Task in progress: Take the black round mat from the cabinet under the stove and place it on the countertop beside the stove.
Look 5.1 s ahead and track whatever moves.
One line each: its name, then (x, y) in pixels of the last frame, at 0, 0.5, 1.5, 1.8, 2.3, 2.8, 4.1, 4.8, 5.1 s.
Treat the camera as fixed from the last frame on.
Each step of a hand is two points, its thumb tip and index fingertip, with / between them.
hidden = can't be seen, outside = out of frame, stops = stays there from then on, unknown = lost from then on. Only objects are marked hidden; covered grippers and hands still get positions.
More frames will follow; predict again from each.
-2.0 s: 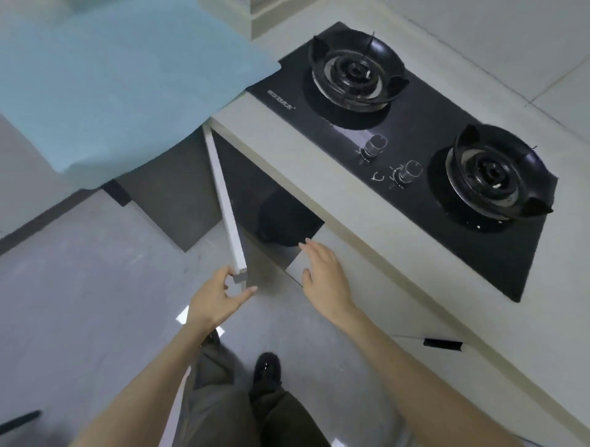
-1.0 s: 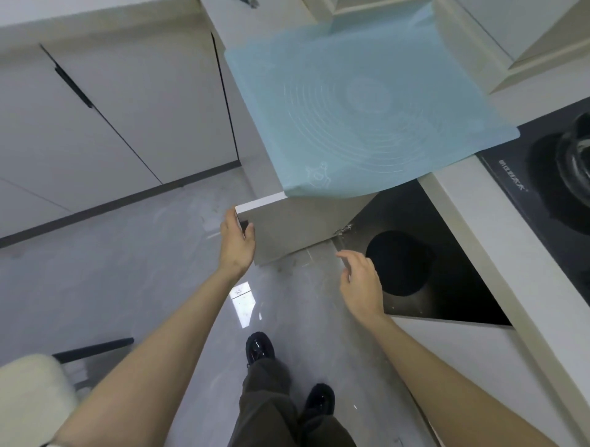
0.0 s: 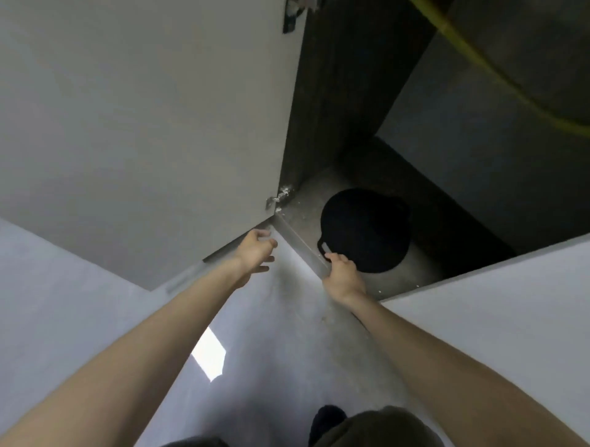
black round mat with handles: (365, 230) (365, 230) (337, 243) (328, 249) (286, 300) outside hidden outside outside
left hand: (273, 244)/(271, 235) (283, 252)/(285, 247) (290, 267)/(293, 255) (283, 282)/(281, 274) outside/(170, 433) unknown
right hand: (329, 275)/(328, 252) (323, 278)/(326, 249) (346, 285)/(317, 256) (353, 285)/(313, 256) (429, 400)/(260, 339) unknown

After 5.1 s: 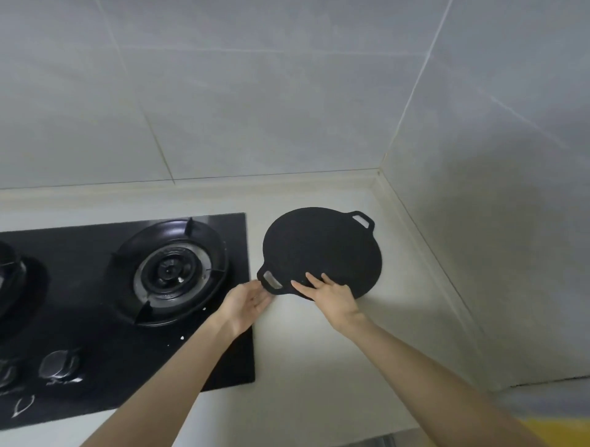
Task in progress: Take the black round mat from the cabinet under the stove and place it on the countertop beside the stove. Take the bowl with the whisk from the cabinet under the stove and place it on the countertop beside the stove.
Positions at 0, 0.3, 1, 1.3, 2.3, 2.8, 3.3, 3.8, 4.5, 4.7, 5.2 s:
wide white cabinet door: outside outside outside outside outside outside outside outside outside (53, 435) (53, 435)
black round mat with handles: (322, 253) (319, 236) (316, 226) stops
left hand: (264, 287)/(269, 282) (270, 267)/(276, 261) (186, 280)/(184, 262) (12, 433)/(8, 404) unknown
right hand: (333, 297)/(293, 275) (310, 277)/(294, 260) (261, 266)/(242, 255) (142, 356)/(111, 349) unknown

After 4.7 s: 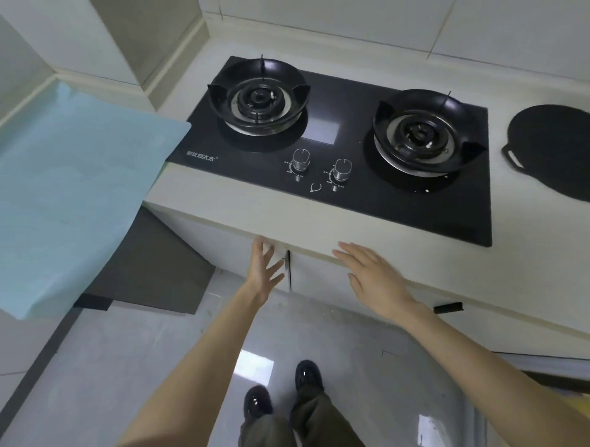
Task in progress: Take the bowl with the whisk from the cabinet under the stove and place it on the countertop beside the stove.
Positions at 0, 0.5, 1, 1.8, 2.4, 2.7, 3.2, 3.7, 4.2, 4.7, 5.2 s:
narrow white cabinet door: (516, 334) (516, 334) (493, 336) (511, 380) (524, 392) (519, 381) (563, 383) stops
left hand: (262, 235)/(272, 236) (396, 299)/(419, 280) (417, 302)/(457, 283) (486, 401)/(523, 379) outside outside outside/(536, 432) (465, 369)/(455, 354) (421, 328)/(416, 324) (410, 304)/(404, 301) (413, 312)/(416, 313)
right hand: (354, 269)/(336, 244) (447, 339)/(441, 315) (453, 328)/(458, 313) outside outside outside outside (515, 390)/(508, 380) (454, 336)/(452, 329) (424, 309)/(427, 302) (425, 319)/(425, 314)

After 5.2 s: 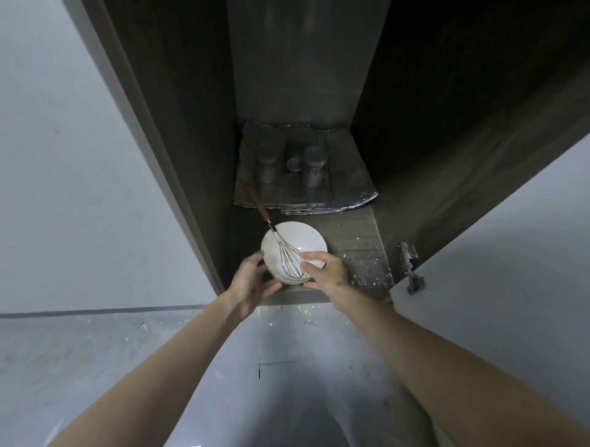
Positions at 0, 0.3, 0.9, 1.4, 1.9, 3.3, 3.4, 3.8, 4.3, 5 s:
narrow white cabinet door: (516, 277) (516, 277) (516, 277) (516, 277) (526, 324) (444, 202) stops
white bowl: (294, 253) (325, 282) hidden hidden hidden hidden hidden hidden hidden hidden
whisk with orange handle: (277, 234) (296, 257) hidden hidden hidden hidden hidden hidden hidden hidden
left hand: (267, 253)/(275, 255) (290, 266)/(302, 281) unknown
right hand: (301, 264)/(300, 256) (338, 301)/(333, 289) unknown

